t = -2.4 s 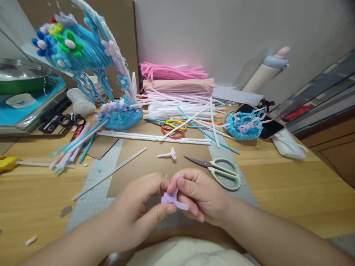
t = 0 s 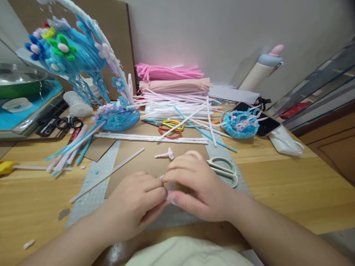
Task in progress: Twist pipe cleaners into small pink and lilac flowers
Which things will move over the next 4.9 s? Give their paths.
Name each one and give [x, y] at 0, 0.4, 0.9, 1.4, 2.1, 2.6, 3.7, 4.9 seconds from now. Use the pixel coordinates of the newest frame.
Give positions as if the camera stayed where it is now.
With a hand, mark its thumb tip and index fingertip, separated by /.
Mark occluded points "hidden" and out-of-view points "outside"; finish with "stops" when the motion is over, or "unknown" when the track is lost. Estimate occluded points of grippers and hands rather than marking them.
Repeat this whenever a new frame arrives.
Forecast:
lilac pipe cleaner flower: [170, 194] [166, 194] [164, 194] [166, 191] [170, 197] [163, 185] stops
left hand: [166, 198]/[158, 209] [163, 195]/[155, 206] [168, 197]/[160, 217] [166, 190]/[156, 210] [164, 198]/[168, 204] [169, 187]/[166, 197] [163, 180]/[160, 195] [165, 189]/[165, 195]
right hand: [170, 196]/[163, 179] [170, 197]/[168, 193] [174, 195]/[173, 197] [169, 190]/[173, 202] [173, 198]/[178, 205] [173, 190]/[177, 198] [170, 190]/[165, 192] [169, 190]/[174, 200]

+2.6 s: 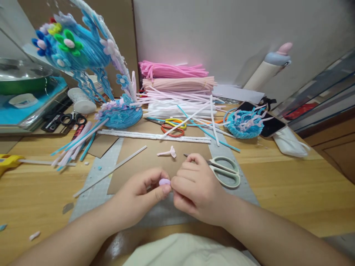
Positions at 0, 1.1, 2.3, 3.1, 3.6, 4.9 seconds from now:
left hand: [172, 185]/[168, 194] [165, 177]/[162, 192] [167, 187]/[167, 192] [165, 185]/[169, 188] [170, 182]/[163, 193] [169, 185]/[168, 192]
right hand: [175, 187]/[179, 196] [172, 188]/[167, 189] [171, 187]/[176, 197] [169, 183]/[175, 193] [172, 189]/[178, 202] [171, 184]/[173, 181]

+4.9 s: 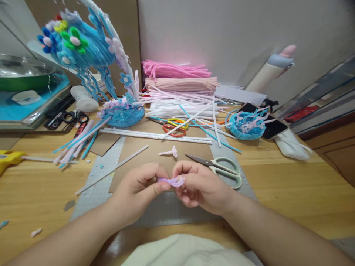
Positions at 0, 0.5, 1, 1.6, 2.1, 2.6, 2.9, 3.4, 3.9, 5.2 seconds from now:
lilac pipe cleaner flower: [171, 182] [171, 184] [169, 179] [160, 185] [170, 179] [165, 174] [158, 166] [159, 170] [162, 174] [155, 166]
scissors with pale green handles: [217, 167] [217, 167] [217, 167] [215, 166] [222, 180] [189, 201] [184, 202] [184, 192] [183, 192] [172, 180]
left hand: [172, 184]/[171, 191] [172, 187]/[169, 193] [166, 183]/[167, 184] [158, 184]/[160, 187] [163, 180]/[164, 181] [165, 169]/[160, 171] [162, 167]/[156, 164] [164, 169]/[157, 168] [165, 173]/[160, 172] [160, 169]/[150, 169]
right hand: [174, 183]/[176, 180] [173, 191]/[174, 188] [178, 182]/[179, 188] [226, 177]/[222, 170] [217, 195]/[209, 185] [186, 216]/[190, 208] [186, 221]/[188, 214] [180, 214]/[187, 193] [177, 204]/[189, 196] [165, 187]/[178, 188]

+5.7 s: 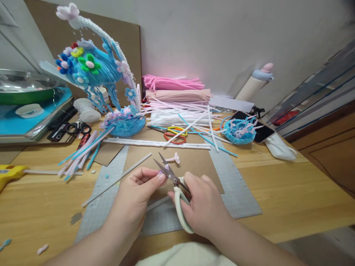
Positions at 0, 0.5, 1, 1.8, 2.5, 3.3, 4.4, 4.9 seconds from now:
lilac pipe cleaner flower: [164, 171] [166, 172] [178, 185] [175, 184] [170, 179] [180, 211] [181, 213] [172, 198]
scissors with pale green handles: [178, 187] [202, 176] [218, 169] stops
left hand: [168, 174]/[161, 175] [169, 174]/[162, 174] [179, 183]/[176, 179] [179, 176]/[174, 184] [170, 179]/[172, 183] [176, 216]/[179, 222] [178, 240]/[185, 233] [170, 199]/[171, 197]
right hand: [173, 191]/[185, 194] [195, 177]/[208, 184] [209, 179]/[205, 167] [179, 189]/[175, 199] [185, 168]/[181, 169] [183, 169]/[180, 171] [182, 170]/[179, 171] [179, 198]/[179, 201]

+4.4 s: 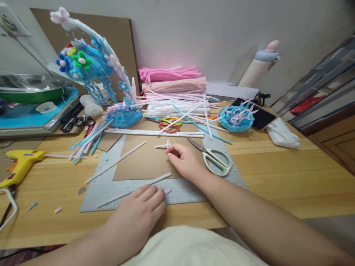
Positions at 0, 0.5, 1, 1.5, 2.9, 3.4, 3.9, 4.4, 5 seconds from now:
lilac pipe cleaner flower: [167, 191] [154, 176] [160, 155] [159, 159] [161, 157] [160, 160] [162, 157] [161, 157] [164, 157]
left hand: [161, 212]/[169, 207] [153, 176]/[155, 176] [161, 151]/[153, 152] [157, 160]/[164, 156] [156, 163]/[162, 160] [159, 162]/[157, 168] [162, 158]/[160, 161] [161, 160]/[159, 165] [163, 155]/[159, 161]
right hand: [169, 154]/[167, 156] [160, 175]/[161, 179] [164, 158]/[162, 163] [156, 159]/[154, 167] [157, 159]/[163, 161] [157, 160]/[164, 165] [158, 162]/[165, 163] [158, 166]/[162, 162] [162, 159]/[167, 161]

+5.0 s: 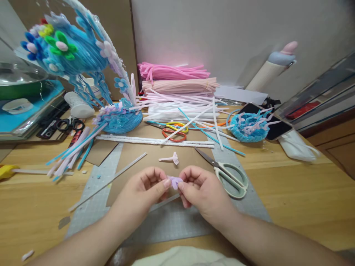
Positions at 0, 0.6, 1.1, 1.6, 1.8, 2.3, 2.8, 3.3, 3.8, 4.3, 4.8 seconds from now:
left hand: [175, 180]/[169, 187] [177, 183]/[174, 186] [178, 185]/[173, 184] [174, 184]/[168, 188] [172, 190]/[169, 192] [169, 186]/[167, 188] [171, 189]/[172, 193] [168, 190]/[174, 190] [168, 189]/[174, 193] [164, 193]/[176, 194] [166, 197]/[177, 196]
right hand: [173, 184]/[180, 186] [172, 185]/[179, 188] [173, 186]/[179, 189] [176, 188]/[179, 189] [175, 196]/[178, 193] [174, 188]/[177, 193] [177, 186]/[179, 193] [175, 186]/[178, 192] [176, 183]/[178, 193] [177, 189]/[171, 190] [179, 187]/[176, 198]

